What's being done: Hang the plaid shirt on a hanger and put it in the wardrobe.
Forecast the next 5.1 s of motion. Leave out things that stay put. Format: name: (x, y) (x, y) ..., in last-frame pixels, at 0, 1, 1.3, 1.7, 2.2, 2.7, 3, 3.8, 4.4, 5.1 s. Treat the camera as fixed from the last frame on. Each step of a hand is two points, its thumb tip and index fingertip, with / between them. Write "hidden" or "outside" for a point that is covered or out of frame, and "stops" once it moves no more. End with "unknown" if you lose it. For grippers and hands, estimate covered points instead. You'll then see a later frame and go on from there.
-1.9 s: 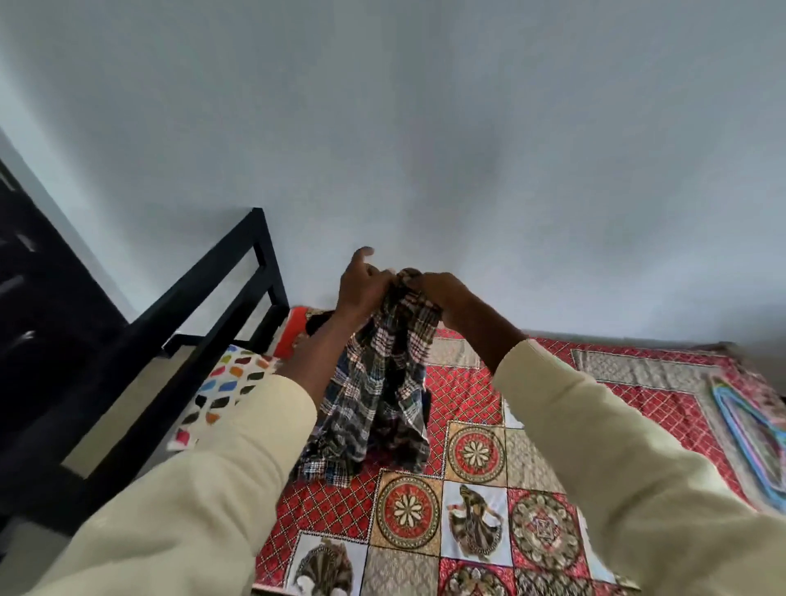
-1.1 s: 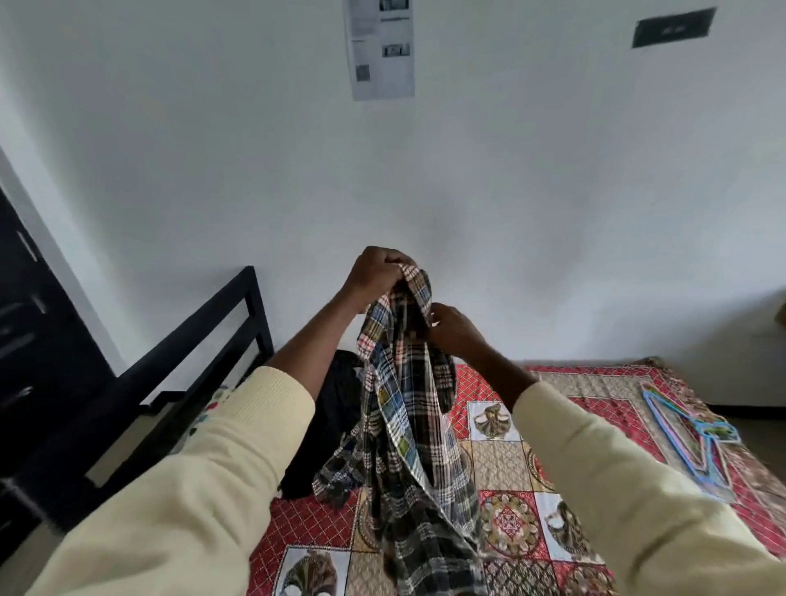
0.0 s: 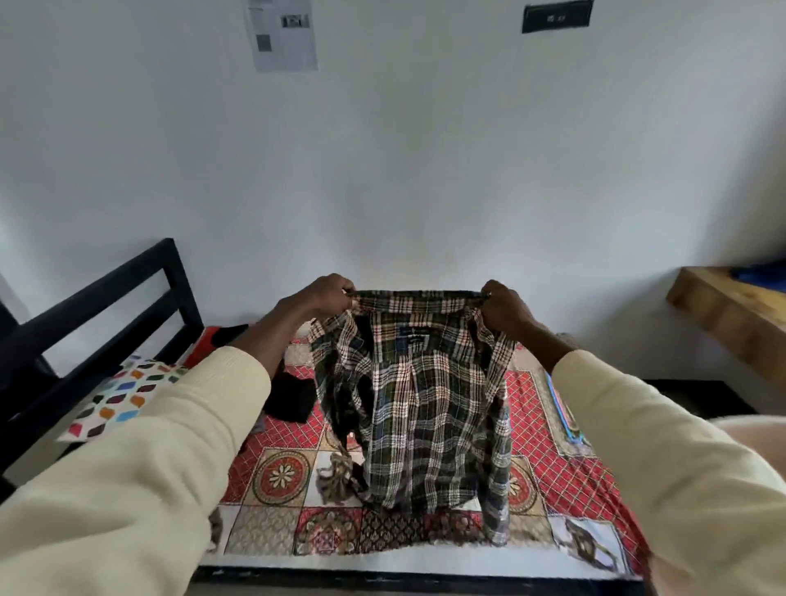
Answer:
plaid shirt: (418, 406) (401, 367) (401, 369) (396, 366) (403, 394) (404, 410) (412, 443) (438, 456) (412, 386) (413, 426)
left hand: (353, 303)/(349, 298) (392, 249)/(394, 257) (360, 272)/(361, 278) (382, 271)/(373, 257) (380, 293)/(381, 293) (349, 345)/(345, 343) (340, 360)/(333, 365) (379, 347)/(365, 356) (385, 341)/(377, 335) (385, 401)/(386, 385)
right hand: (489, 307)/(484, 299) (461, 239)/(468, 239) (476, 259)/(484, 254) (476, 262)/(485, 256) (473, 296)/(483, 285) (477, 307)/(482, 298) (474, 361)/(499, 374) (484, 340)/(491, 361) (460, 341)/(461, 345) (433, 402)/(432, 399)

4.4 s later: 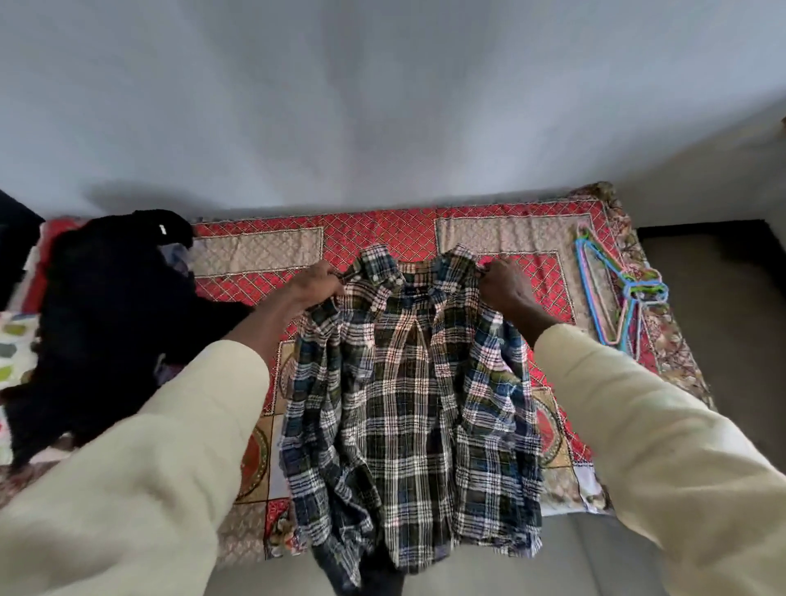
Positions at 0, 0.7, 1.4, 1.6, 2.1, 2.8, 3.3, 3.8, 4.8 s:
plaid shirt: (411, 412) (404, 376) stops
blue plastic hanger: (614, 295) (614, 295) (614, 295) (614, 295) (604, 297) (603, 288) (522, 329) (442, 345) (350, 299)
left hand: (349, 293)/(332, 272) (359, 332)/(358, 305) (494, 341)/(490, 320) (560, 341)/(556, 324) (593, 329)/(591, 310) (577, 320)/(574, 304) (493, 323)/(483, 299) (424, 343)/(404, 323) (351, 279)/(348, 288)
right hand: (488, 282)/(488, 285) (427, 328)/(425, 319) (540, 343)/(533, 336) (613, 338)/(607, 335) (627, 316)/(629, 319) (625, 309)/(626, 316) (554, 331)/(560, 341) (465, 358)/(457, 363) (437, 316)/(433, 321)

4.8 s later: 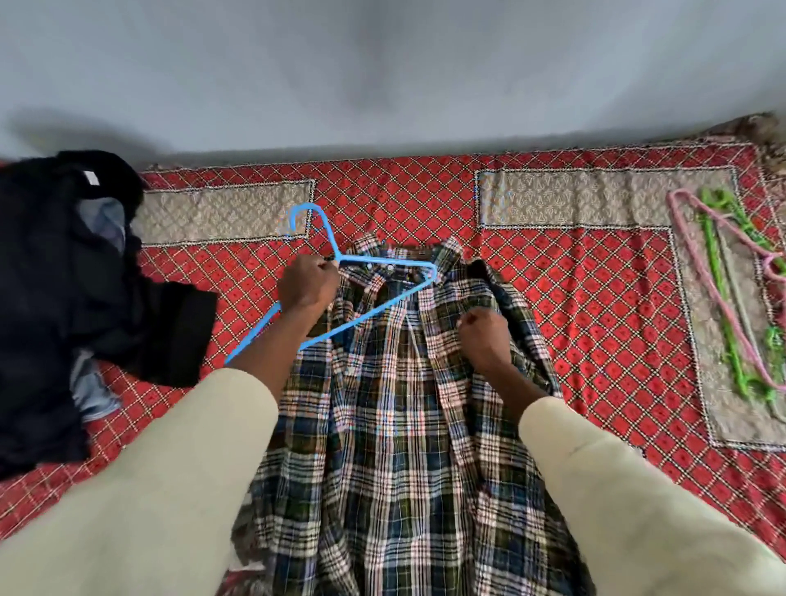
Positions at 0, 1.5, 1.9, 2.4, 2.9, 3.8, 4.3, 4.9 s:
plaid shirt: (399, 424) (423, 401) (425, 405) (408, 403) (411, 415) (418, 434) (401, 467) (402, 476)
blue plastic hanger: (334, 292) (429, 268) (423, 261) (416, 283) (420, 272) stops
left hand: (332, 263)/(329, 277) (433, 241)/(431, 230) (378, 301)/(360, 288) (312, 243)/(315, 256) (394, 328)/(395, 303) (264, 544)/(261, 538) outside outside
right hand: (468, 329)/(461, 337) (454, 252)/(459, 252) (468, 254)/(466, 254) (451, 275)/(455, 271) (448, 260)/(474, 238) (345, 567)/(344, 577) outside outside

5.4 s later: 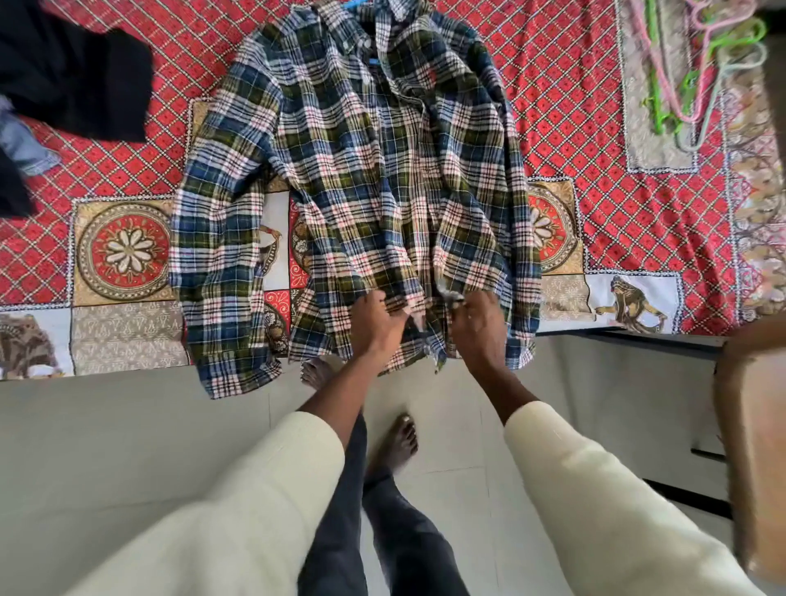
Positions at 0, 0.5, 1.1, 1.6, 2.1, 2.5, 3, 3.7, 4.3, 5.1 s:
plaid shirt: (375, 190) (381, 195) (370, 189) (362, 174) (359, 165) (365, 163) (372, 153) (365, 155) (362, 148) (364, 156)
left hand: (406, 310)/(383, 294) (368, 323)/(381, 309) (346, 246)/(352, 246) (344, 149)/(348, 142) (348, 58)/(364, 32) (355, 48)/(357, 43) (377, 42)/(368, 46) (362, 41)/(360, 48) (364, 34)/(361, 37) (367, 43)/(360, 45)
right hand: (463, 305)/(462, 311) (458, 321)/(446, 313) (413, 240)/(404, 239) (418, 170)/(414, 183) (379, 67)/(383, 77) (384, 58)/(400, 53) (400, 70)/(397, 59) (386, 44)/(390, 51) (383, 25)/(386, 33) (378, 58)/(379, 45)

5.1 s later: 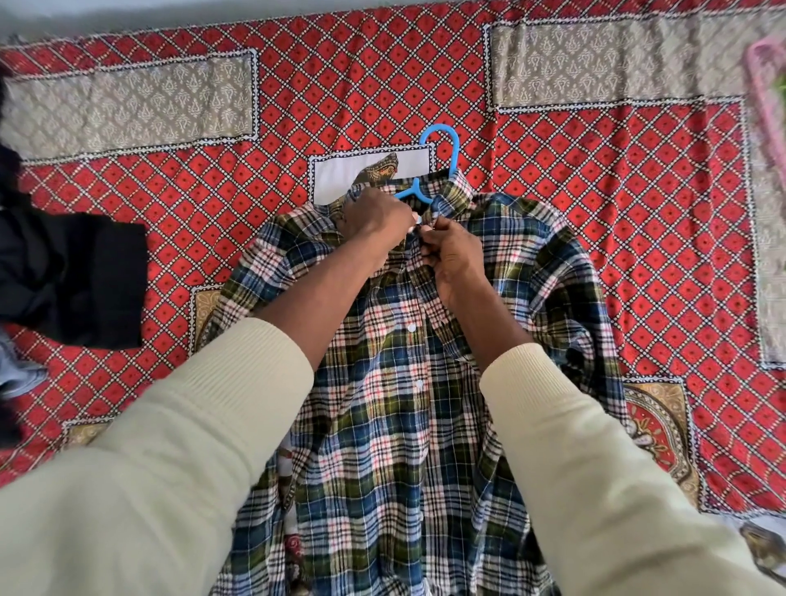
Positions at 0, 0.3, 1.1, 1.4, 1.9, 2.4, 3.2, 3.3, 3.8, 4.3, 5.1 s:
left hand: (405, 215)/(396, 213) (403, 215)/(393, 213) (419, 211)/(401, 214) (407, 212)/(401, 212) (406, 213)/(403, 223) (405, 207)/(400, 194) (394, 276)/(398, 267) (397, 279)/(399, 273) (404, 279)/(405, 281) (406, 277)/(403, 279) (408, 286)/(405, 286)
right hand: (421, 240)/(422, 226) (420, 240)/(419, 226) (413, 227)/(418, 230) (411, 223)/(413, 231) (418, 221)/(417, 229) (454, 236)/(443, 229) (423, 274)/(418, 267) (426, 276)/(415, 272) (420, 282)/(414, 281) (425, 282)/(419, 284) (410, 287)/(411, 291)

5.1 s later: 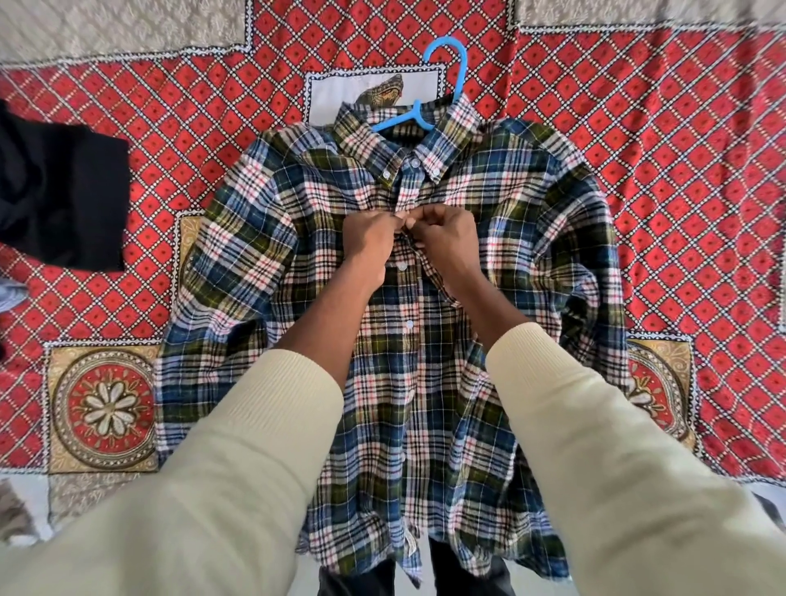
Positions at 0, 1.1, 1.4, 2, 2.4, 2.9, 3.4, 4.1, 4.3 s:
left hand: (405, 221)/(402, 221) (395, 273)/(399, 269) (406, 269)/(400, 263) (405, 278)/(401, 277) (403, 278)/(404, 277) (408, 279)/(403, 276) (399, 274)/(405, 281) (396, 283)/(403, 288) (396, 278)/(398, 286)
right hand: (407, 222)/(408, 226) (426, 285)/(437, 257) (446, 281)/(439, 269) (419, 275)/(416, 281) (415, 275)/(415, 281) (424, 282)/(418, 279) (414, 280)/(405, 287) stops

